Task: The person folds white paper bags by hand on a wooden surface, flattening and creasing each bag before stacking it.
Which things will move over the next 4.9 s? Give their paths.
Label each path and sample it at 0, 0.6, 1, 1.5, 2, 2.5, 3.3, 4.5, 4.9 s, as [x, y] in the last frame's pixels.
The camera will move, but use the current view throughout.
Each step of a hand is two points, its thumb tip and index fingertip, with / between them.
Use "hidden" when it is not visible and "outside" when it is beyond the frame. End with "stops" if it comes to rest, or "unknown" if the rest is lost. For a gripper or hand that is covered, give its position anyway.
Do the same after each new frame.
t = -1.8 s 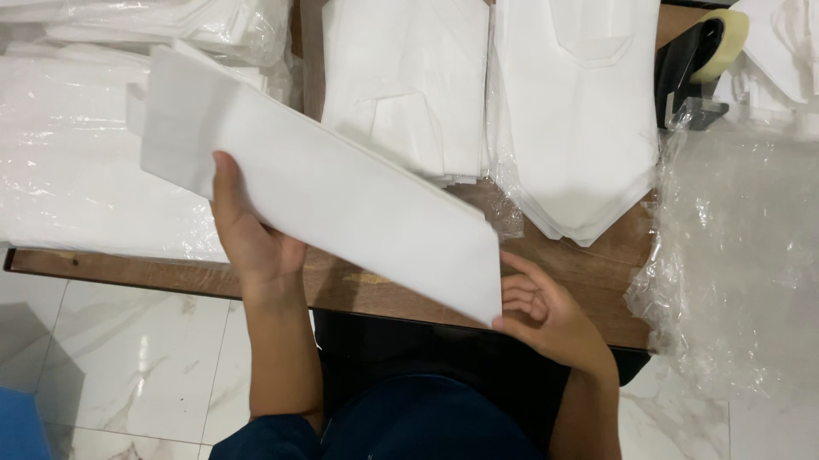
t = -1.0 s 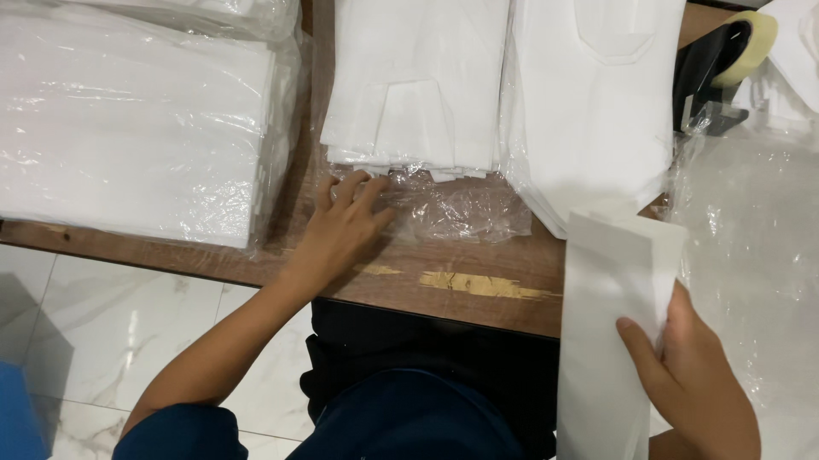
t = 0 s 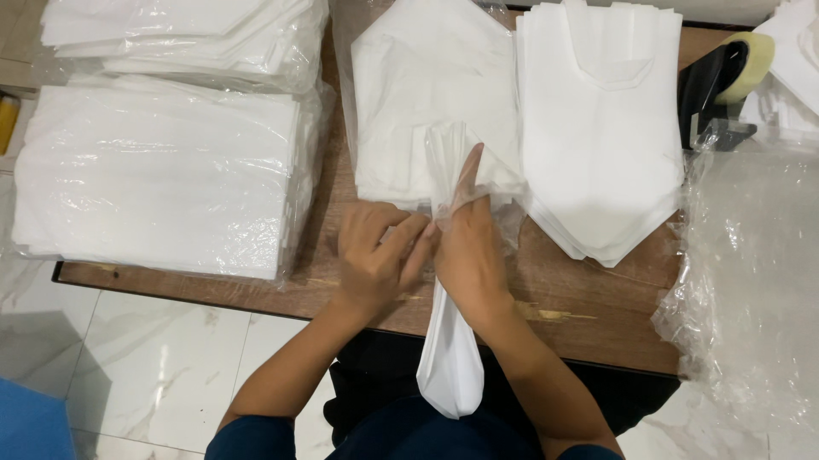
white bag with handles: [450, 284] [450, 272] [439, 243] [432, 224] [439, 209] [446, 197] [448, 162] [432, 96] [437, 103]
left hand: [432, 227]/[421, 226] [445, 335]/[425, 258] [395, 284]/[398, 245] [368, 275]/[395, 263] [378, 262]/[347, 233] [400, 293]/[391, 292] [428, 250]/[427, 242] [450, 264]/[454, 260] [459, 279]/[442, 247]
right hand: [446, 225]/[465, 171] [477, 207]/[529, 173] [460, 241]/[499, 194] [475, 252]/[500, 205] [440, 342]/[419, 301] [450, 307]/[443, 276] [470, 303]/[467, 276] [425, 211]/[445, 179] [417, 228]/[458, 191]

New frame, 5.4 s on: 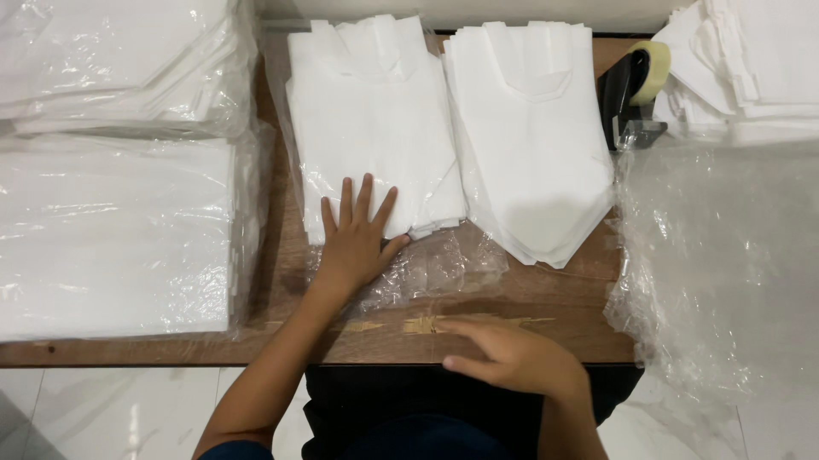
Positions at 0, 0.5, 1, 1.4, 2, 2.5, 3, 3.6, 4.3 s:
white bag with handles: [534, 138] [534, 138] [567, 179] [538, 228] [433, 274] [438, 280] [443, 278] [444, 280] [462, 295]
left hand: [410, 237]/[392, 187] [463, 314]/[450, 242] [528, 264]/[571, 248] [471, 281]/[480, 266] [440, 299]/[447, 266] [392, 293]/[370, 249] [393, 294]/[367, 248] [362, 278]/[344, 233] [351, 299]/[368, 288]
right hand: [445, 357]/[434, 319] [541, 270]/[536, 238] [637, 280]/[619, 270] [495, 373]/[498, 324] [451, 304]/[442, 288] [448, 285]/[449, 252] [503, 262]/[508, 231] [542, 267]/[589, 229] [559, 284]/[550, 279]

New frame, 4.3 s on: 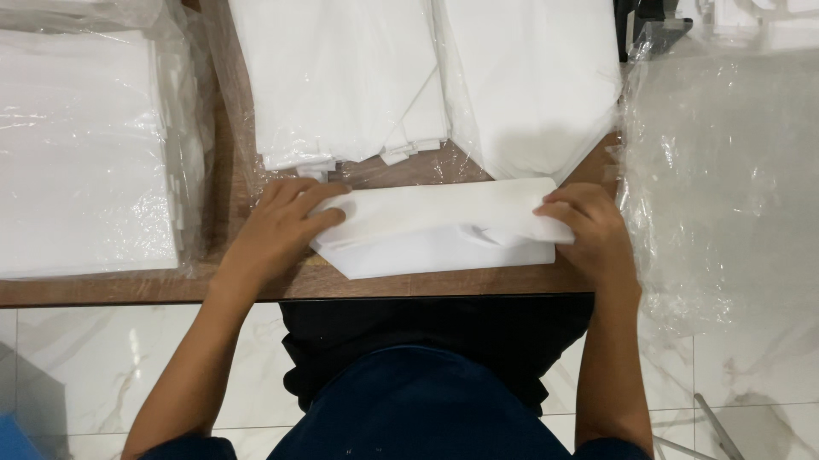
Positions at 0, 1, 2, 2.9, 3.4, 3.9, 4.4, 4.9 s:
white bag with handles: [442, 227] [412, 228] [414, 229] [501, 106] [392, 140] [401, 248] [389, 236] [404, 187]
left hand: [317, 233]/[335, 221] [385, 257]/[375, 200] [388, 290]/[378, 212] [396, 263]/[366, 202] [375, 223]/[365, 183] [211, 147]/[208, 132] [283, 219]/[335, 167] [317, 182]/[347, 150]
right hand: [547, 215]/[538, 209] [422, 243]/[441, 192] [450, 242]/[485, 187] [488, 234]/[537, 201] [435, 263]/[432, 241] [482, 299]/[474, 285] [476, 293]/[499, 298] [435, 241]/[442, 177]

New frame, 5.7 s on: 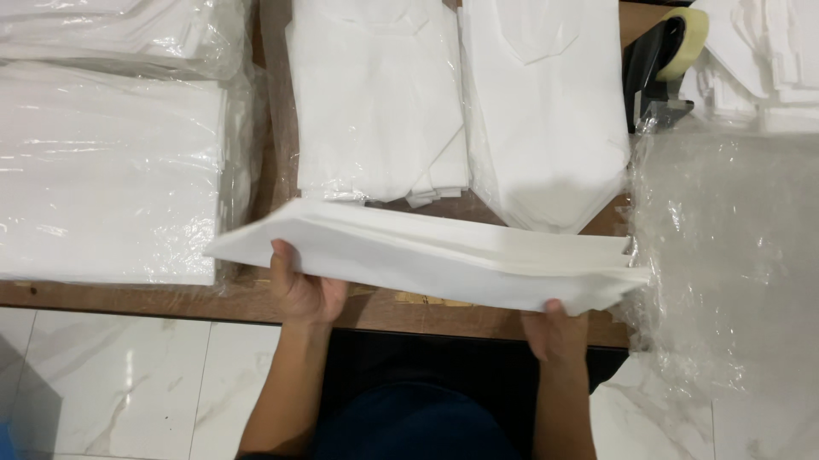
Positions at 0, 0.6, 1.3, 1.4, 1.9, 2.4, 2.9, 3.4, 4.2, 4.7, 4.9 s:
white bag with handles: [435, 258] [584, 284] [569, 243] [490, 277] [581, 348] [503, 361] [424, 365] [434, 287] [403, 272] [398, 212] [397, 197]
clear plastic sleeve: [374, 121] [374, 121] [374, 121] [374, 121] [374, 146] [378, 148] [379, 143] [370, 115] [360, 100] [355, 99] [350, 98]
left hand: [281, 246]/[307, 208] [441, 384]/[458, 358] [414, 300]/[412, 250] [434, 314]/[407, 235] [385, 270]/[383, 231] [376, 238]/[373, 228] [389, 228]/[388, 230] [395, 226]/[383, 233] [389, 236]/[391, 235] [402, 236]/[404, 234] [383, 235]/[387, 230]
right hand: [542, 293]/[552, 246] [612, 305]/[608, 255] [558, 281]/[606, 220] [519, 312]/[556, 240] [582, 346]/[618, 308] [515, 380]/[520, 338] [447, 395]/[433, 349] [428, 281]/[436, 226] [404, 237]/[419, 204] [451, 200]/[430, 169] [432, 205]/[440, 169]

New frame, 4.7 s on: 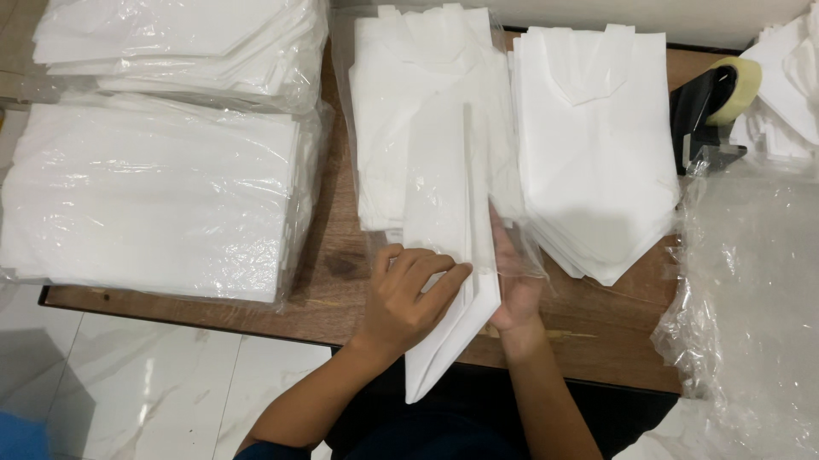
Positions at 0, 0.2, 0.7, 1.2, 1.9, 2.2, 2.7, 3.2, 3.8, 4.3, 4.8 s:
white bag with handles: [450, 243] [448, 228] [465, 219] [446, 209] [434, 208] [435, 218] [424, 136] [404, 120] [423, 124] [448, 138] [448, 138]
clear plastic sleeve: [433, 141] [429, 140] [430, 144] [427, 143] [429, 148] [426, 150] [421, 162] [414, 157] [425, 152] [434, 162] [447, 177]
left hand: [465, 268]/[468, 267] [448, 266]/[453, 262] [444, 274]/[457, 266] [430, 263]/[451, 249] [427, 289]/[442, 260] [429, 276]/[432, 270] [433, 283]/[438, 281] [420, 263]/[433, 261] [434, 275]/[436, 273] [443, 317]/[439, 318] [500, 327]/[502, 319]
right hand: [504, 234]/[483, 204] [484, 238]/[491, 203] [502, 237]/[520, 188] [460, 232]/[472, 198] [514, 224]/[504, 192] [506, 208]/[494, 178] [459, 151]/[447, 130] [456, 163]/[446, 149] [458, 214]/[500, 187] [440, 325]/[447, 291] [549, 320]/[563, 316]

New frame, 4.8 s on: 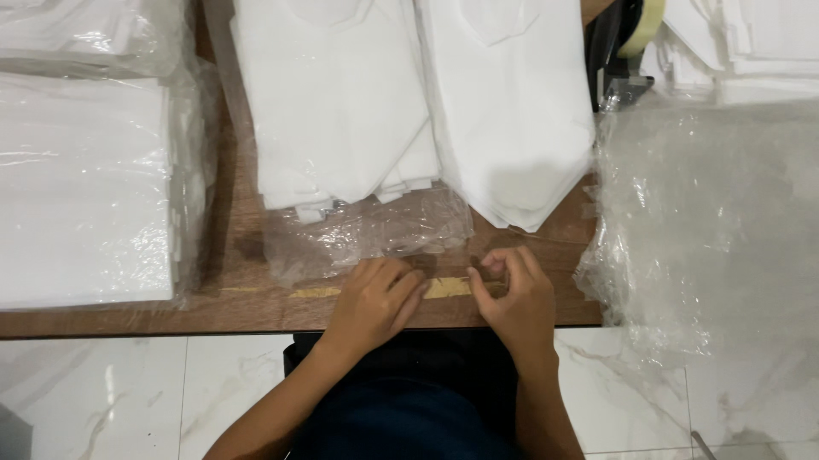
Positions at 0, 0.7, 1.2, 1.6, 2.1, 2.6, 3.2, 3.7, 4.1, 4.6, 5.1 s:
white bag with handles: [512, 96] [512, 96] [512, 96] [516, 80] [490, 198] [458, 275] [448, 278] [443, 278] [439, 289] [446, 272] [440, 291]
clear plastic sleeve: [343, 134] [349, 141] [359, 127] [349, 129] [332, 166] stops
left hand: [421, 288]/[421, 279] [444, 258]/[446, 257] [492, 313]/[478, 300] [484, 247]/[469, 248] [443, 265]/[434, 194] [370, 270]/[366, 227] [429, 300]/[428, 248] [390, 373]/[400, 298] [344, 327]/[379, 305] [339, 289]/[329, 273] [359, 297]/[383, 290]
right hand: [469, 273]/[482, 267] [478, 259]/[478, 261] [510, 211]/[514, 173] [560, 161]/[562, 162] [417, 323]/[423, 304] [476, 289]/[496, 248] [463, 284]/[488, 233] [493, 282]/[507, 247] [534, 372]/[533, 280] [555, 323]/[545, 311] [546, 285]/[571, 271]

